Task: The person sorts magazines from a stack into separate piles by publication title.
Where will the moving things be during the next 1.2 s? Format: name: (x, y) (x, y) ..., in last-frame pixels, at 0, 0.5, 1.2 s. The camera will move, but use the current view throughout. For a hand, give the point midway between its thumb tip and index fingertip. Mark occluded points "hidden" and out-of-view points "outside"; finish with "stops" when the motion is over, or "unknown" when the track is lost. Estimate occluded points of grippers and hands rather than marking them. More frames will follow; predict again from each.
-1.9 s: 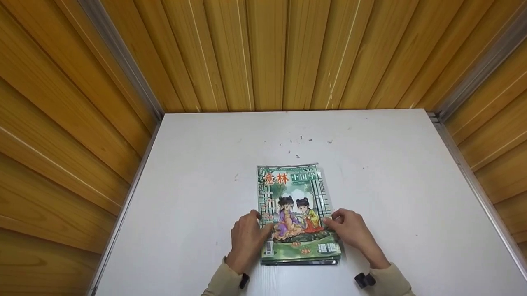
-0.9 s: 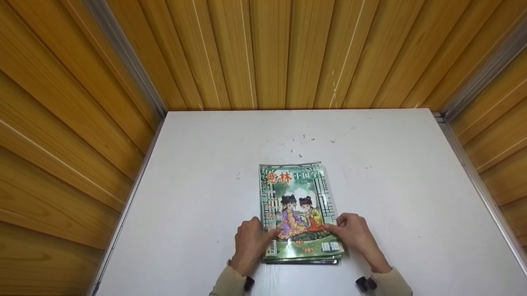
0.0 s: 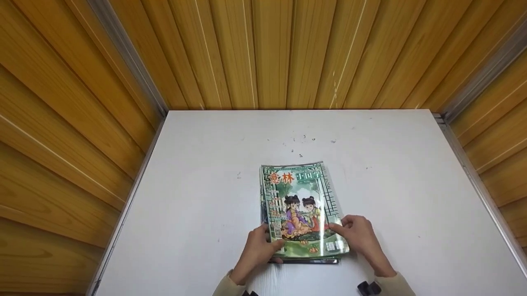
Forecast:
left hand: (287, 237) (284, 243) (279, 247)

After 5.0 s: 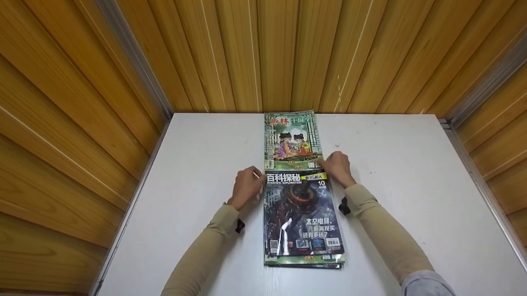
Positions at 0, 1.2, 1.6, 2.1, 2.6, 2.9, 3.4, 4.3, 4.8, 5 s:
dark science magazine: (301, 211) (301, 211) (301, 211) (301, 211) (302, 211) (302, 212) (303, 211) (312, 204) (322, 192) (326, 188)
left hand: (268, 179) (275, 236) (276, 241) (277, 242) (277, 241) (279, 243) (281, 244) (291, 235) (299, 223) (302, 217)
right hand: (326, 166) (337, 226) (336, 239) (336, 241) (336, 241) (338, 241) (338, 240) (347, 235) (355, 224) (359, 219)

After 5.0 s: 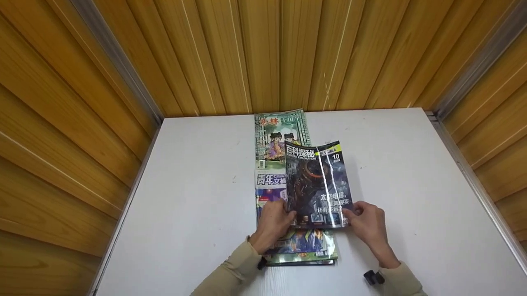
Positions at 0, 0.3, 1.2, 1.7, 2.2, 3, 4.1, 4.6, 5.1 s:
dark science magazine: (318, 185) (325, 175) (338, 153) (341, 144) (343, 141) stops
left hand: (295, 215) (300, 203) (316, 177) (321, 167) (326, 160) (325, 158) (319, 159) (299, 182) (281, 218)
right hand: (351, 214) (357, 203) (369, 177) (372, 166) (374, 160) (375, 160) (372, 162) (352, 196) (336, 223)

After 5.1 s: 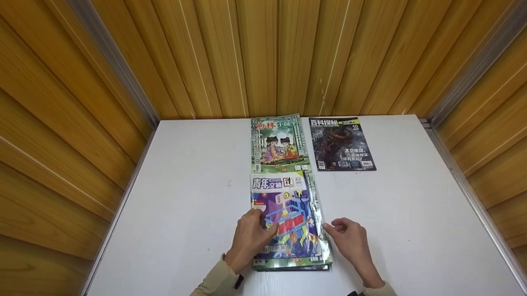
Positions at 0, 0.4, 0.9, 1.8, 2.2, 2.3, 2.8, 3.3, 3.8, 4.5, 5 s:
purple cartoon magazine: (283, 214) (283, 214) (283, 214) (281, 214) (282, 215) (282, 214) (280, 214) (273, 208) (261, 196) (240, 177) (229, 165)
left hand: (276, 222) (266, 241) (264, 246) (267, 246) (268, 242) (267, 242) (265, 243) (258, 239) (247, 226) (229, 205) (219, 189)
right hand: (332, 228) (324, 239) (324, 239) (319, 245) (319, 245) (320, 246) (315, 240) (306, 233) (293, 222) (271, 200) (260, 186)

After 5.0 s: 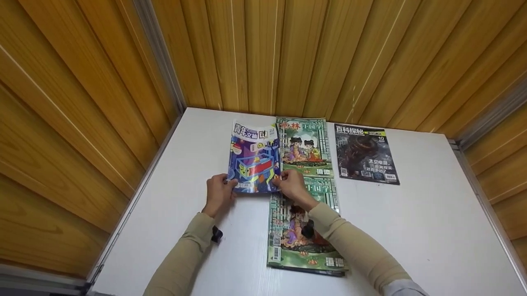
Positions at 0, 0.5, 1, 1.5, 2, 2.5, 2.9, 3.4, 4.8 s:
purple cartoon magazine: (254, 159) (248, 149) (246, 144) stops
left hand: (240, 182) (234, 168) (232, 162) (230, 163) (227, 162) (231, 159) (254, 163) (273, 195) (280, 233)
right hand: (281, 184) (274, 171) (271, 166) (268, 165) (268, 165) (270, 164) (282, 174) (306, 197) (339, 242)

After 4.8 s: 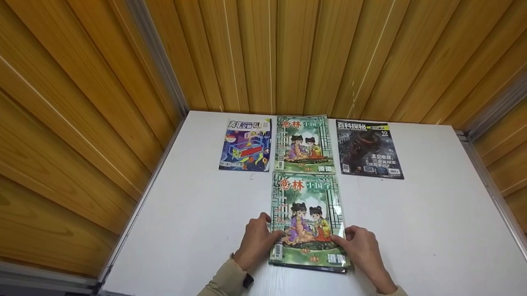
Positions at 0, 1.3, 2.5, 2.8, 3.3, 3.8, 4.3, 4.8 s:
green illustrated magazine: (307, 216) (312, 212) (306, 165) (306, 158) (303, 145) stops
left hand: (282, 230) (288, 230) (284, 180) (282, 171) (282, 159) stops
right hand: (342, 238) (345, 236) (336, 182) (334, 172) (332, 159) stops

